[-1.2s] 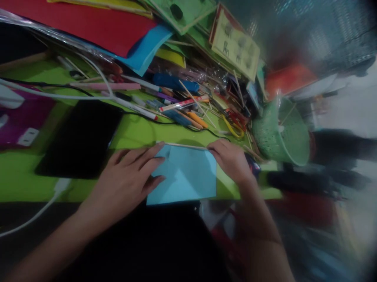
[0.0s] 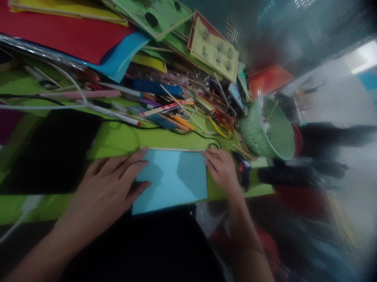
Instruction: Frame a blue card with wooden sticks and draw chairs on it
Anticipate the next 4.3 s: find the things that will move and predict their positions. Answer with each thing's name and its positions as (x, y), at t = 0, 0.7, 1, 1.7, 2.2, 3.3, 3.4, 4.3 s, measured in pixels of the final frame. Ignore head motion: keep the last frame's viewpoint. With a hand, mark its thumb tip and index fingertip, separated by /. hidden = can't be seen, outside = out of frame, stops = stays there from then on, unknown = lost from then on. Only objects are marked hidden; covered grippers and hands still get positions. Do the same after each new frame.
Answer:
left hand: (144, 179)/(147, 167) (144, 177)/(146, 166) (145, 177)/(147, 165) (143, 166)/(146, 150) (144, 166)/(148, 151) (143, 169)/(147, 150) (143, 169)/(148, 150) (144, 170)/(151, 151)
right hand: (206, 160)/(198, 152) (201, 161)/(195, 152) (201, 161)/(194, 152) (186, 161)/(180, 150) (184, 163)/(177, 151) (197, 159)/(190, 153) (192, 163)/(183, 156) (184, 167)/(178, 161)

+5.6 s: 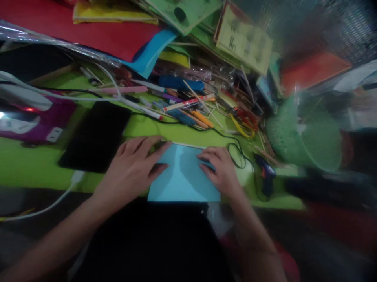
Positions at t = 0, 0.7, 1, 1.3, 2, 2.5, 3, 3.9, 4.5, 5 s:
right hand: (201, 162)/(197, 158) (198, 158)/(196, 157) (197, 155)/(196, 157) (199, 154)/(197, 156) (227, 155)/(226, 157) (270, 176)/(257, 170) unknown

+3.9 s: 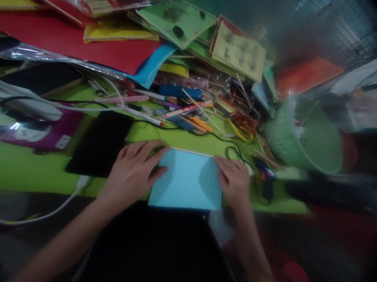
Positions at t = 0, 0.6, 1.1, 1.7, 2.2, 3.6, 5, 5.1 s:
wooden stick: (191, 152) (191, 152) (191, 152) (191, 152) (189, 150) (174, 166) (158, 180) (158, 180)
wooden stick: hidden hidden hidden hidden (221, 135) (213, 144) (216, 153) (216, 154)
left hand: (164, 165)/(167, 149) (160, 161)/(164, 144) (162, 163)/(166, 146) (162, 163)/(166, 145) (159, 160)/(159, 151) (168, 169)/(170, 162) (188, 147)/(187, 150) (188, 145)/(186, 149)
right hand: (217, 170)/(213, 158) (225, 169)/(223, 157) (221, 168)/(220, 155) (220, 168)/(221, 153) (228, 150)/(223, 142) (228, 154)/(225, 155) (259, 155)/(275, 139) (246, 159)/(245, 151)

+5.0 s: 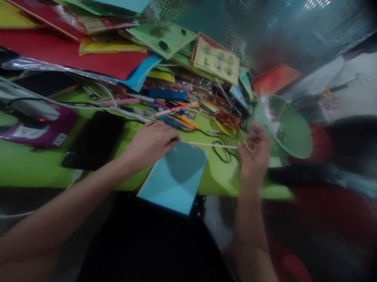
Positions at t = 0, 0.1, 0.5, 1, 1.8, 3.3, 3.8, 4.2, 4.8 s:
wooden stick: (150, 172) (150, 172) (156, 165) (155, 169) stops
wooden stick: (201, 144) (202, 146) (196, 147) (189, 144) (186, 140) (188, 140) (187, 137) (202, 137) (195, 130)
left hand: (177, 141)/(176, 144) (177, 140)/(176, 144) (172, 138)/(175, 134) (164, 140)/(166, 135) (163, 137)/(164, 136) (164, 133)/(164, 137) (164, 131)/(167, 130) (200, 139)/(200, 140) (190, 130)/(191, 134)
right hand: (236, 143)/(247, 127) (227, 147)/(226, 141) (212, 151)/(209, 151) (207, 149)/(205, 151) (200, 143)/(197, 145) (205, 140)/(203, 142) (208, 141)/(206, 143) (208, 140)/(205, 142) (212, 124)/(208, 125)

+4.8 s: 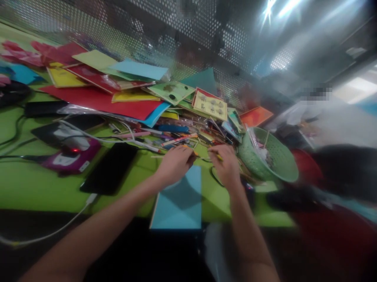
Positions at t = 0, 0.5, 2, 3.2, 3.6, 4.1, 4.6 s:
wooden stick: (196, 157) (209, 175) (178, 138) (183, 145) (183, 145) (171, 146) (172, 139)
orange-handled cutters: (185, 149) (184, 148) (193, 144) (191, 147) (195, 147) (199, 143) (191, 131)
left hand: (192, 157)/(192, 161) (207, 174)/(206, 177) (178, 138)/(178, 142) (184, 144)/(184, 147) (186, 144)/(183, 147) (179, 140)/(178, 143) (172, 141)/(178, 135)
right hand: (209, 152)/(207, 153) (192, 142)/(184, 136) (190, 146)/(190, 137) (188, 156)/(187, 147) (189, 155)/(185, 147) (193, 149)/(191, 143) (177, 136)/(184, 125)

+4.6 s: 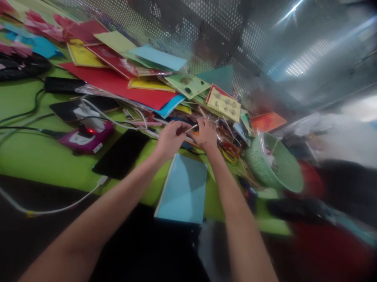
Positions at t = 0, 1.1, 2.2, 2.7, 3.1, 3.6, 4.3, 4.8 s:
wooden stick: (184, 133) (190, 158) (192, 160) (192, 159) (192, 159) (192, 158) (195, 154) (195, 154)
left hand: (184, 135)/(190, 130) (171, 153)/(174, 151) (173, 163)/(177, 156) (173, 162)/(176, 156) (174, 162)/(177, 157) (173, 163)/(175, 156) (172, 170)/(176, 162) (172, 176)/(176, 170)
right hand: (187, 131)/(195, 120) (206, 162)/(203, 163) (210, 160)/(206, 160) (209, 164)/(206, 165) (208, 163)/(206, 165) (210, 162)/(208, 163) (248, 186)/(248, 184) (256, 200)/(263, 198)

